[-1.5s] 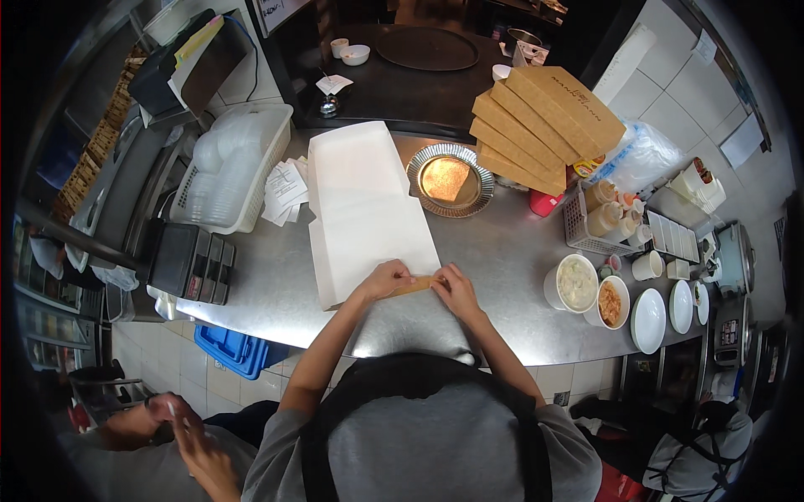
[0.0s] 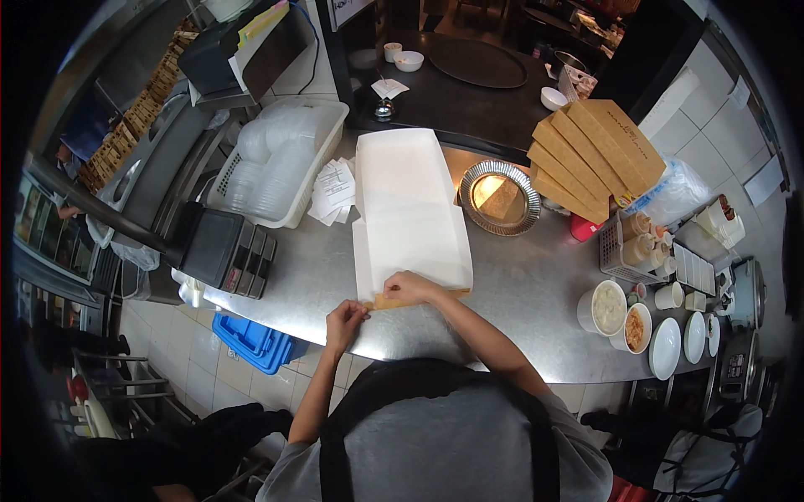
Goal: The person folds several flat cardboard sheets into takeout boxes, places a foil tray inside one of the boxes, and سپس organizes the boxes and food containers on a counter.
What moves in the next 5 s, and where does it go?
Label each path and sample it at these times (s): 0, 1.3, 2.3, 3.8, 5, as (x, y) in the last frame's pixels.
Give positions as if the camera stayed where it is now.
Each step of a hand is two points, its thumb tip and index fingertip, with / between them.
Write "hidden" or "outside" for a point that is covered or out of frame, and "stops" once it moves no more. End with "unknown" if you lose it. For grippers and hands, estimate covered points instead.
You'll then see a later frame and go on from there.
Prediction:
brown cardboard takeout box with white inside: (408, 220) (410, 249) (407, 302) (416, 267) (423, 283)
left hand: (367, 311)/(363, 309) (365, 233)/(355, 232) (368, 262)/(368, 251) (373, 187)/(378, 189) (379, 257)/(377, 253)
right hand: (385, 299)/(389, 297) (456, 223)/(463, 221) (457, 269)/(453, 255) (465, 261)/(463, 257) (458, 249)/(463, 239)

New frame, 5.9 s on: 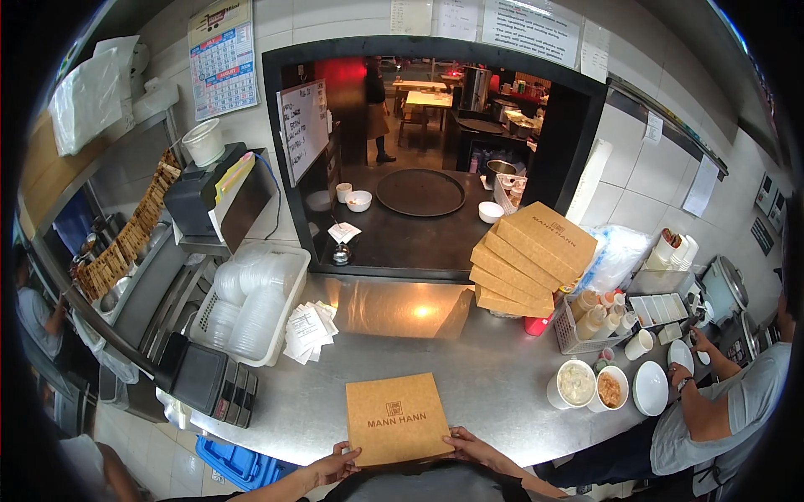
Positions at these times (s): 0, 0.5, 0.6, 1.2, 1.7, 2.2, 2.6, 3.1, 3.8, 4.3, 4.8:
brown cardboard takeout box with white inside: (397, 418) (385, 394) (385, 392) (384, 384) (394, 380) (559, 235) (562, 228) (554, 224) stops
white paper bowl of orange food: (609, 389) (609, 389) (609, 389) (609, 389) (609, 389) (609, 389) (609, 389) (609, 389) (608, 388) (574, 393) (496, 395)
white paper bowl of pale creamy food: (573, 384) (573, 384) (573, 384) (573, 384) (573, 384) (573, 384) (573, 384) (573, 384) (573, 384) (532, 375) (441, 384)
left hand: (360, 450)/(352, 447) (350, 426)/(357, 436) (348, 422)/(358, 432) (348, 420)/(356, 424) (361, 432)/(354, 415) (402, 413)/(383, 369) (371, 418)/(359, 390) (365, 420)/(358, 399) (399, 412)/(402, 395) (513, 411)/(528, 388) (438, 413)/(437, 399)
right hand: (445, 436)/(443, 434) (433, 409)/(431, 417) (433, 407)/(432, 415) (434, 403)/(429, 410) (443, 412)/(448, 395) (623, 267)/(621, 255) (603, 250)/(608, 243) (593, 389)/(609, 398) (602, 399)/(613, 405) (582, 407)/(588, 397) (517, 408)/(521, 386)

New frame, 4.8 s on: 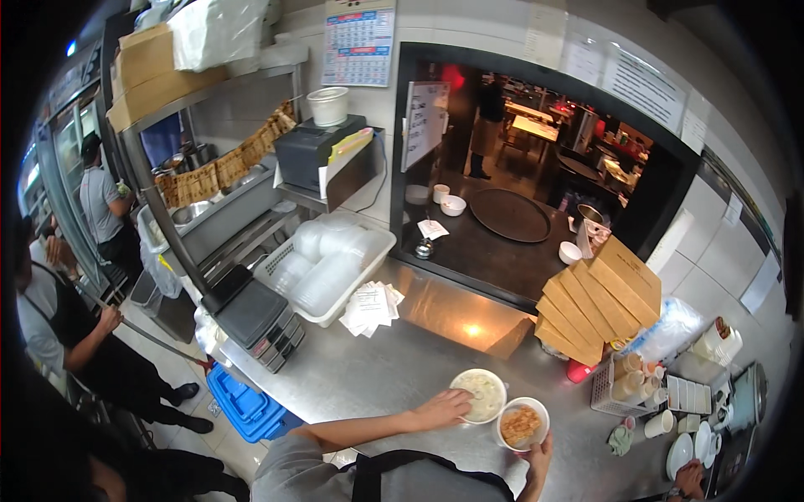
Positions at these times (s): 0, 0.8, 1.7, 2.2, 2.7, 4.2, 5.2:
white paper bowl of orange food: (521, 424) (471, 402) stops
white paper bowl of pale creamy food: (477, 395) (398, 361) stops
clear round plastic lid: hidden hidden (474, 387) (474, 391) (478, 395) (485, 405) (485, 405)
left hand: (463, 422)/(467, 409) (334, 214)/(328, 217) (438, 380)/(439, 363) (459, 382)/(453, 374) (477, 369)/(467, 375) (492, 379)/(502, 360) (584, 365)/(582, 365)
right hand: (533, 444)/(545, 425) (510, 433)/(524, 421) (496, 388)/(497, 378) (497, 393)/(504, 381) (497, 381)/(495, 382) (591, 369)/(594, 368) (553, 445)/(555, 446)

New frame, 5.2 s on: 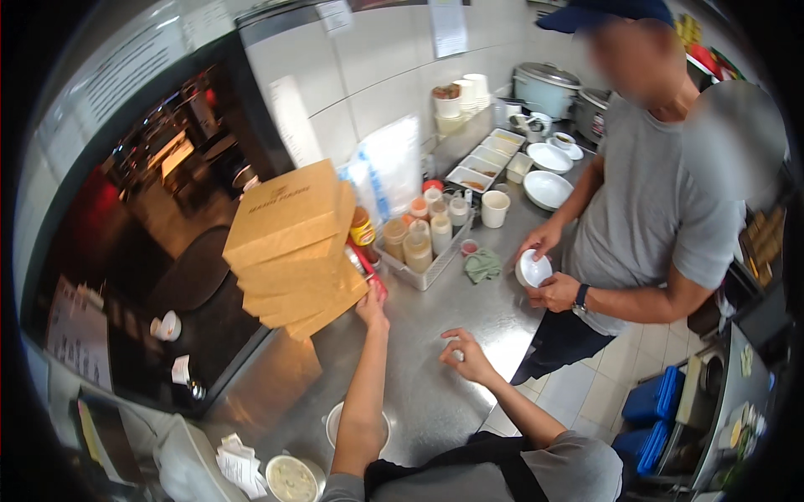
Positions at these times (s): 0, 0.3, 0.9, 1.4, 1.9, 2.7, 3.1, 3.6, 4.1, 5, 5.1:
brown cardboard takeout box with white inside: (284, 213) (284, 213) (284, 213) (284, 213) (284, 213) (284, 213) (284, 213) (284, 213) (284, 213) (195, 390) (191, 389)
stack of brown takeout boxes: (299, 282) (299, 282) (299, 282) (299, 282) (299, 282) (299, 282) (299, 282) (299, 282) (279, 370) (250, 421) (246, 420)
white paper bowl of orange food: (356, 428) (356, 428) (356, 428) (356, 428) (356, 428) (280, 485) (282, 488) stops
clear round plastic lid: (356, 427) (356, 427) (356, 427) (356, 427) (356, 427) (278, 487) stops
strip of clear tape: hidden hidden (379, 341) (326, 422) hidden hidden hidden hidden hidden hidden hidden
left hand: (371, 279)/(372, 278) (368, 278)/(366, 279) (360, 336)/(355, 330) (329, 426)/(317, 426) (339, 425)/(329, 424) outside/(263, 485) (221, 478)/(215, 465) (209, 387)/(221, 384) (219, 354)/(236, 352) (188, 408)/(206, 397) (183, 411)/(203, 400)
right hand: (442, 359)/(444, 357) (437, 361)/(439, 360) (467, 377)/(468, 378) (398, 404)/(401, 405) (401, 391)/(394, 381) (281, 459)/(277, 449) (304, 481)/(304, 450) (340, 427)/(335, 419) (328, 366)/(322, 360) (302, 396)/(291, 389) (290, 378)/(284, 369)

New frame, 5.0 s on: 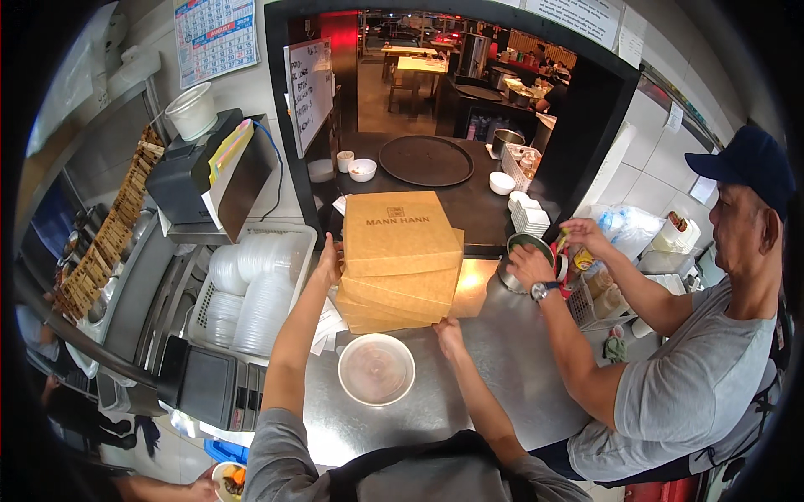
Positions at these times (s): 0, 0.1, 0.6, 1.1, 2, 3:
white paper bowl of mixed vegetables: (231, 481) (231, 481) (231, 481) (231, 481) (231, 481) (435, 426)
left hand: (330, 232)/(350, 241) (328, 230)/(346, 241) (357, 231)/(360, 222) (346, 230)/(363, 238) (293, 438)/(287, 431) (415, 456)/(411, 452)
right hand: (440, 319)/(438, 306) (457, 299)/(454, 289) (464, 216)/(467, 216) (440, 230)/(430, 231) (472, 419)/(455, 415) (608, 298)/(623, 305)

